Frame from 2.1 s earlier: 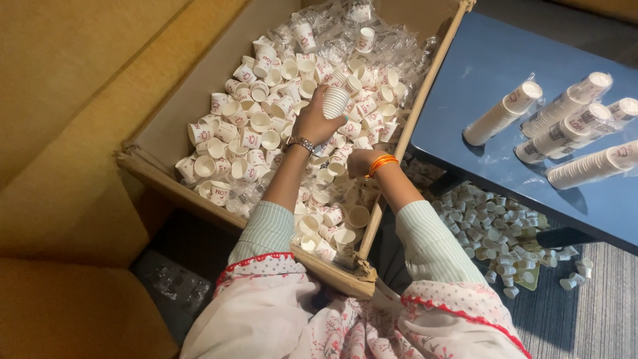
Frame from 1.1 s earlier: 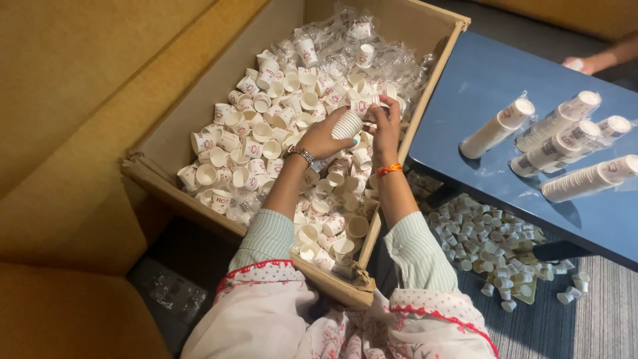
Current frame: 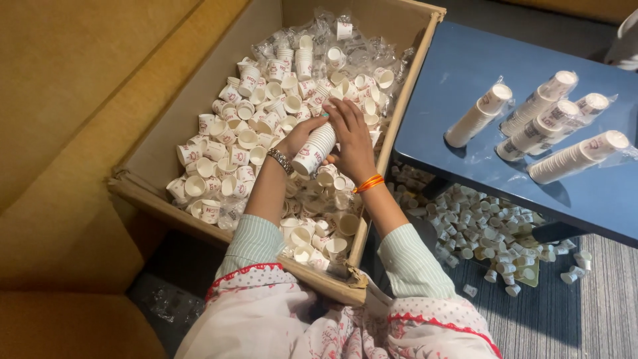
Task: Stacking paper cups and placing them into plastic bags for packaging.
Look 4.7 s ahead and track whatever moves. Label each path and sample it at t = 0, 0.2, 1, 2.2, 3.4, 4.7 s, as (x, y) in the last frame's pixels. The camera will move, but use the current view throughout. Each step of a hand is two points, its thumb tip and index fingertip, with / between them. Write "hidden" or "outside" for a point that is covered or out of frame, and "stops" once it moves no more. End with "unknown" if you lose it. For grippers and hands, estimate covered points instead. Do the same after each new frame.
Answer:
tall stack of paper cups: (315, 148) (318, 140) (457, 138) (446, 132) stops
white paper cup with red print: hidden hidden hidden (317, 135) (347, 134) hidden
left hand: (323, 113)/(336, 128) (308, 102)/(338, 129) (327, 147)/(318, 144) (315, 123)/(320, 131) (330, 127)/(338, 126) (291, 133)/(288, 126)
right hand: (333, 143)/(327, 107) (327, 149)/(329, 116) (433, 155)/(460, 149) (317, 157)/(323, 124) (332, 139)/(353, 117) (342, 141)/(345, 129)

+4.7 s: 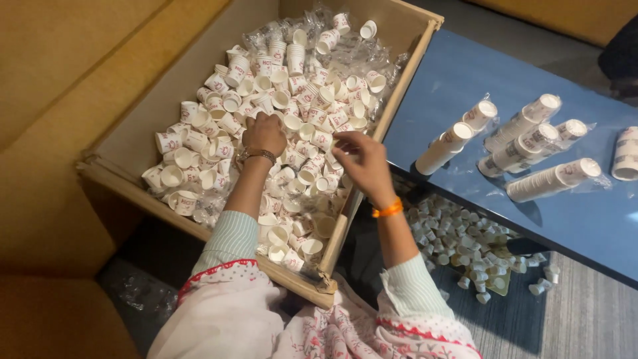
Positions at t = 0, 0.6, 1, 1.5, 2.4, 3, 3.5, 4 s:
clear plastic bag: hidden hidden (310, 144) (305, 136) (320, 95) (365, 120) (344, 167) (303, 167)
left hand: (283, 131)/(281, 124) (300, 187)/(297, 181) (307, 153)/(299, 151) (296, 122)/(291, 123) (284, 99)/(288, 100) (315, 120)/(329, 109) (310, 124)/(317, 120) (309, 126)/(311, 124)
right hand: (336, 148)/(340, 135) (298, 169)/(301, 163) (315, 143)/(330, 123) (341, 131)/(340, 134) (340, 134)/(348, 122) (326, 139)/(322, 155) (340, 132)/(335, 132) (333, 133)/(340, 149)

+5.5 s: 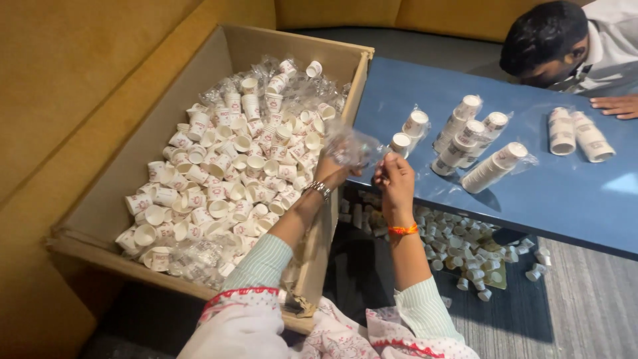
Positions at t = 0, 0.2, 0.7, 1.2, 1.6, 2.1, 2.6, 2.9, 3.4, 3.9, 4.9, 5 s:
tall stack of paper cups: (396, 150) (396, 150) (387, 153) (376, 173) (411, 168) (392, 202) (382, 208) (383, 196) (417, 156) (411, 154) stops
clear plastic bag: (353, 148) (405, 111) (388, 149) (376, 174) (416, 169) (393, 206) (381, 211) (385, 199) (418, 154) (413, 152) stops
left hand: (363, 158)/(358, 149) (381, 126)/(381, 125) (366, 158)/(366, 160) (371, 152)/(372, 155) (367, 139)/(371, 142) (390, 156)/(391, 157) (390, 165)/(384, 166) (374, 159)/(373, 159) (315, 172)/(313, 166) (278, 227)/(278, 213) (269, 190)/(264, 191) (270, 196)/(262, 195)
right hand: (392, 154)/(383, 166) (423, 134)/(411, 148) (392, 168)/(395, 173) (396, 162)/(397, 166) (388, 174)/(390, 171) (397, 164)/(393, 160) (396, 173)/(390, 169) (374, 184)/(384, 167) (403, 178)/(422, 168) (281, 174)/(278, 166) (269, 192)/(275, 177) (269, 187)/(278, 175)

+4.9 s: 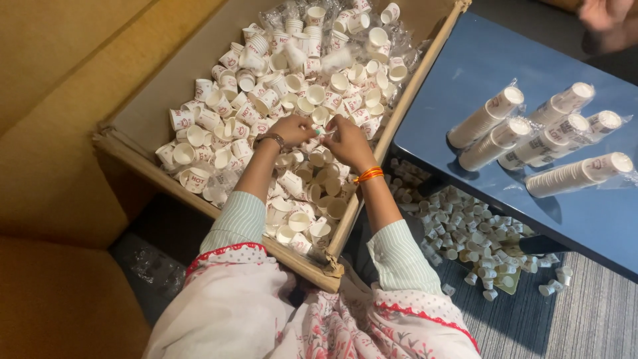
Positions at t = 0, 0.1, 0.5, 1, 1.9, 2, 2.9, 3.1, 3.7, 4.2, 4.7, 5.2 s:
short stack of paper cups: (325, 134) (331, 129) (333, 122) (327, 127) (350, 109) (354, 111) (334, 127) (346, 116) (346, 122) (334, 122) (359, 111) (336, 121)
left hand: (318, 140)/(311, 140) (317, 147)/(308, 143) (320, 164)/(310, 151) (333, 114)/(338, 120) (311, 93)/(319, 91) (313, 96)/(313, 89) (332, 120)/(333, 111) (322, 114)/(321, 111) (321, 181)/(325, 171) (323, 110)/(321, 111) (320, 103)/(325, 119) (321, 98)/(328, 110)
right hand: (320, 142)/(330, 128) (322, 137)/(333, 127) (323, 131)/(333, 122) (341, 110)/(338, 96) (336, 118)/(348, 94) (340, 116)/(359, 94) (324, 140)/(338, 106) (333, 118)/(350, 114) (336, 120)/(351, 115) (332, 135)/(341, 102) (347, 112)/(359, 105) (325, 130)/(342, 118)

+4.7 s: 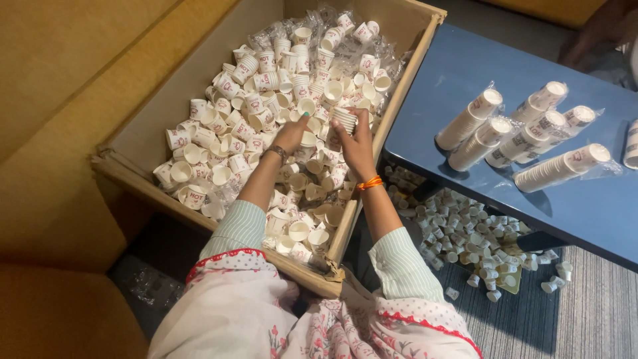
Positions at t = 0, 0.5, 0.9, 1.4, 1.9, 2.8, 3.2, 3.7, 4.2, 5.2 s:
short stack of paper cups: (344, 121) (323, 132) (335, 124) (337, 127) (325, 132) (309, 143) (309, 147) (322, 134) (320, 137) (326, 146)
left hand: (307, 115)/(313, 130) (308, 111)/(315, 122) (328, 166)/(324, 167) (323, 204)/(325, 193) (303, 111)/(305, 124) (302, 123)/(303, 138) (290, 106)/(288, 102) (306, 132)/(307, 130) (316, 151)/(313, 149) (316, 118)/(322, 125)
right hand: (332, 123)/(343, 115) (312, 141)/(328, 128) (320, 134)/(344, 105) (320, 132)/(342, 107) (315, 140)/(331, 109) (313, 165)/(303, 115) (309, 164)/(306, 122) (315, 149)/(323, 118) (314, 150)/(320, 120) (322, 140)/(332, 114)

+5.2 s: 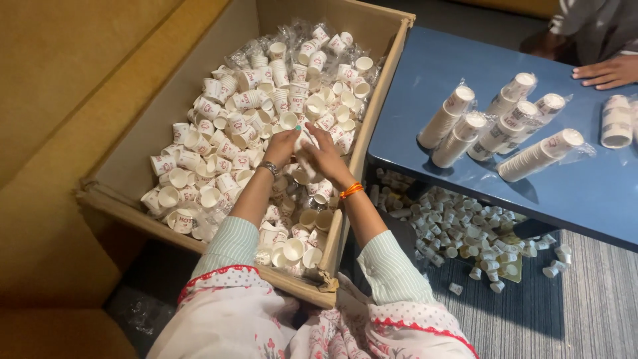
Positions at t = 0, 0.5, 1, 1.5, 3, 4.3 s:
short stack of paper cups: (307, 155) (326, 136) (414, 148) (430, 126) (439, 133) (439, 133)
left hand: (296, 129)/(302, 135) (304, 132)/(310, 137) (323, 158)/(324, 163) (321, 162)/(319, 166) (294, 173)/(292, 157) (292, 142)/(294, 140)
right hand: (303, 149)/(310, 124) (307, 148)/(317, 131) (399, 149)/(422, 138) (413, 138)/(432, 124) (314, 161)/(313, 152) (310, 142)/(322, 125)

